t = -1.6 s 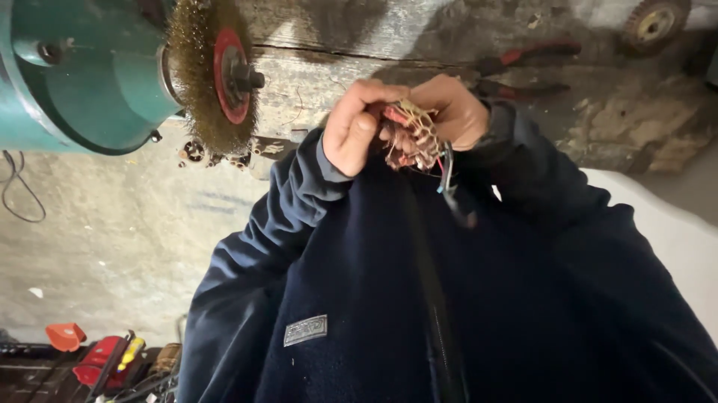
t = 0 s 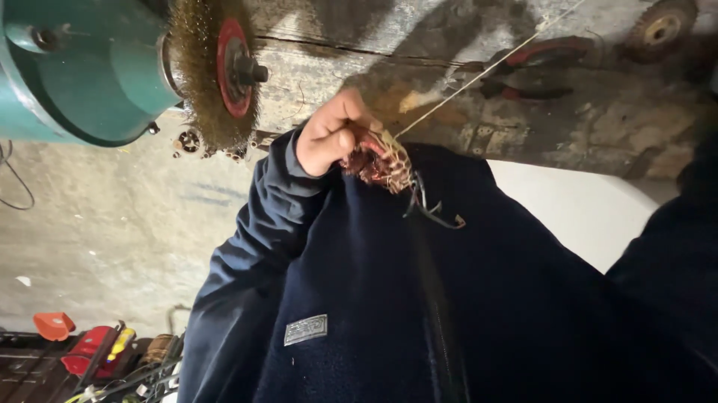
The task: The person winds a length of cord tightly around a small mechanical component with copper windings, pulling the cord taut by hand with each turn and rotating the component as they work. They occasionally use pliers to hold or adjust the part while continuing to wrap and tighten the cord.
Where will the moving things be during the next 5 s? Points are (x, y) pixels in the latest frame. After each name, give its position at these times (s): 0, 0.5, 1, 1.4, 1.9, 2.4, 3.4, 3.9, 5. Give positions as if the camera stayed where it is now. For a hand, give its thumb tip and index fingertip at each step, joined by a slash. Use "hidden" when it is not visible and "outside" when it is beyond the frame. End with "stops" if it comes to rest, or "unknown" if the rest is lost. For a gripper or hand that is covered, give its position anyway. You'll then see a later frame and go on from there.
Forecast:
copper winding coil with lead wires: (379, 159) (390, 120) (481, 43) (543, 3) (531, 32) (519, 59) (352, 91) (348, 59) (338, 47)
length of pale cord: hidden (469, 39) hidden hidden hidden hidden (373, 96) (364, 69) (432, 90)
left hand: (345, 140)/(364, 129) (364, 117)/(369, 101) (348, 114)/(365, 109) (222, 124)/(235, 122) (165, 106)/(168, 102) (260, 120)/(259, 110) (344, 80)/(342, 95) (332, 68)/(341, 61) (289, 6)/outside

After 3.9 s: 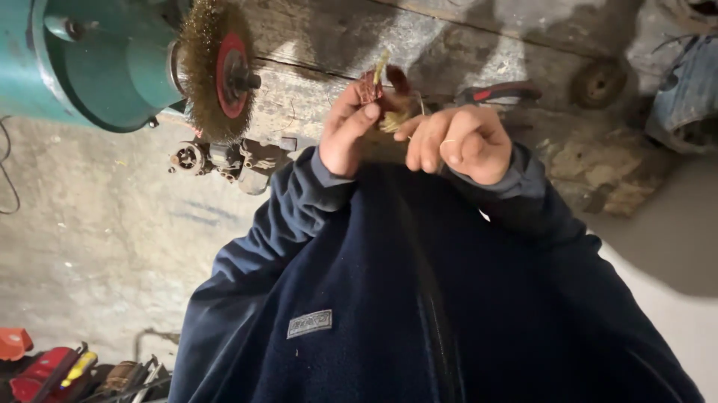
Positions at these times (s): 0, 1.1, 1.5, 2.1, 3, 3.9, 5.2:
copper winding coil with lead wires: (387, 101) (378, 90) (401, 112) (416, 114) (422, 110) (420, 138) (419, 149)
length of pale cord: (424, 110) (473, 135) (456, 87) (445, 56) (431, 115) (410, 76) (420, 110)
left hand: (372, 107)/(379, 102) (341, 50)/(325, 20) (374, 66)/(383, 53) (388, 94)/(395, 78) (414, 120)/(408, 89) (415, 150)/(420, 122) (411, 140)/(420, 134)
right hand: (475, 144)/(456, 156) (617, 167)/(609, 179) (697, 83)/(688, 78) (412, 124)/(423, 101) (414, 153)/(425, 146) (462, 118)/(462, 108) (435, 145)/(435, 131)

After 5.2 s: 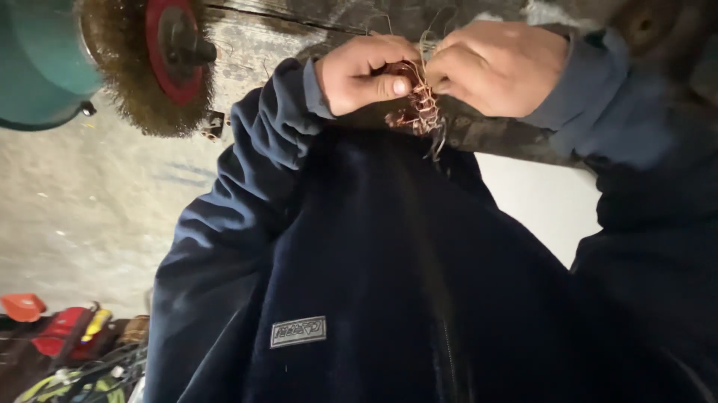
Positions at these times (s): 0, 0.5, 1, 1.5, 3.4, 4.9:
copper winding coil with lead wires: (418, 101) (413, 128) (415, 124) (417, 129) (355, 126) (355, 130)
red and black handled pliers: (544, 9) (544, 9) (544, 9) (544, 9) (544, 9) (422, 89)
length of pale cord: (422, 50) (414, 73) (432, 106) (424, 107) (450, 7) (430, 18)
left hand: (409, 91)/(420, 80) (407, 104)/(414, 102) (406, 105)/(421, 97) (406, 112)/(419, 104) (373, 83)/(381, 88) (367, 68)/(381, 70)
right hand: (438, 95)/(440, 78) (438, 96)/(440, 84) (438, 106)/(447, 100) (441, 124)/(441, 121) (561, 14)/outside (428, 110)/(409, 71)

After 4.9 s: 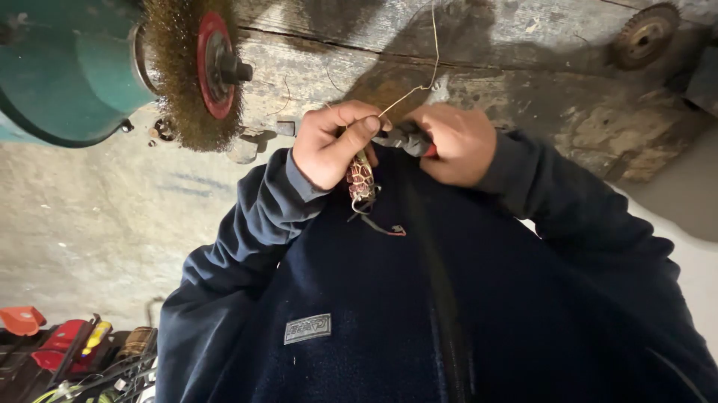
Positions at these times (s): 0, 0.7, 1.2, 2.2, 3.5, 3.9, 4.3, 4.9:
copper winding coil with lead wires: (360, 175) (369, 182) (368, 183) (366, 186) (360, 188) (324, 216) (281, 217) (243, 212)
red and black handled pliers: (417, 141) (430, 136) (426, 140) (428, 135) hidden outside stops
length of pale cord: (424, 87) (411, 85) (402, 88) (387, 83) hidden hidden (261, 159) hidden
left hand: (371, 124)/(383, 125) (373, 144)/(392, 81) (372, 146)/(388, 76) (389, 140)/(394, 137) (363, 144)/(369, 146) (315, 175)/(322, 177) (257, 180)/(269, 182) (214, 194)/(226, 191)

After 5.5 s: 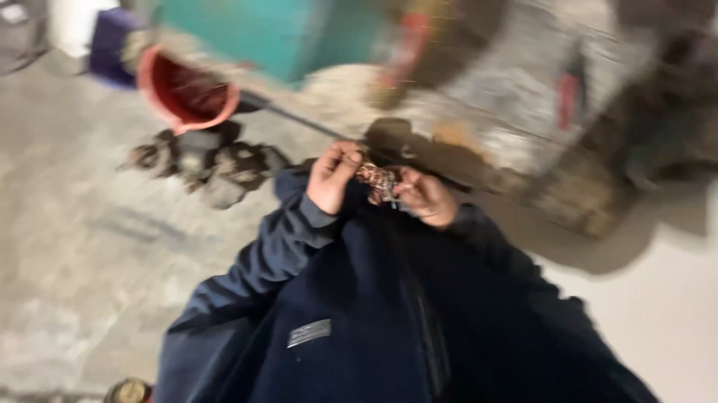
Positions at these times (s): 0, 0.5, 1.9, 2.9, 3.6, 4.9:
copper winding coil with lead wires: (377, 181) (518, 213) (560, 150) (585, 200) (572, 193) (580, 200)
left hand: (358, 156)/(363, 154) (522, 185)/(531, 192) (528, 170)/(529, 179) (606, 227)/(605, 226) (627, 224)/(633, 229) (610, 204)/(630, 191)
right hand: (399, 193)/(383, 175) (533, 233)/(514, 199) (593, 185)/(563, 174) (602, 219)/(575, 195) (568, 213)/(570, 206) (574, 223)/(588, 210)

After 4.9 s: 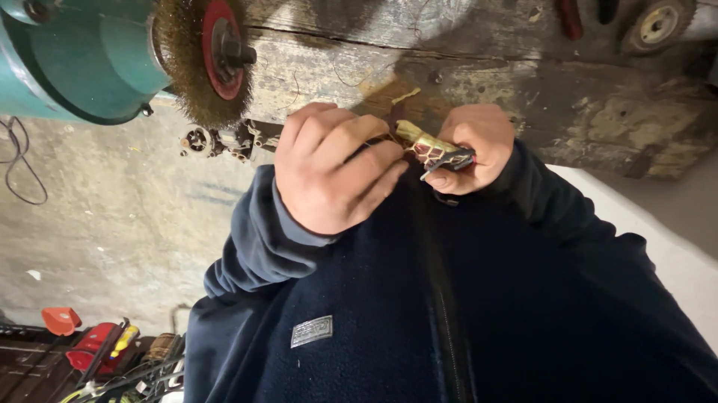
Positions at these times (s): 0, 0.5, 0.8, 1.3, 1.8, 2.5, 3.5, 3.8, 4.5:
copper winding coil with lead wires: (426, 146) (423, 145) (420, 144) (421, 134) (417, 128) (418, 127) (411, 147) (401, 160) (420, 166)
left hand: (400, 165)/(397, 146) (381, 151)/(382, 136) (372, 150)/(386, 116) (363, 173)/(382, 150) (373, 153)/(377, 134) (383, 145)/(375, 129) (379, 156)/(380, 137) (394, 175)/(389, 146) (387, 193)/(395, 150)
right hand: (422, 180)/(449, 150) (414, 180)/(437, 149) (414, 180)/(435, 150) (410, 176)/(439, 144) (418, 170)/(438, 140) (411, 166)/(435, 135) (424, 169)/(420, 148) (432, 176)/(405, 160) (443, 181)/(430, 135)

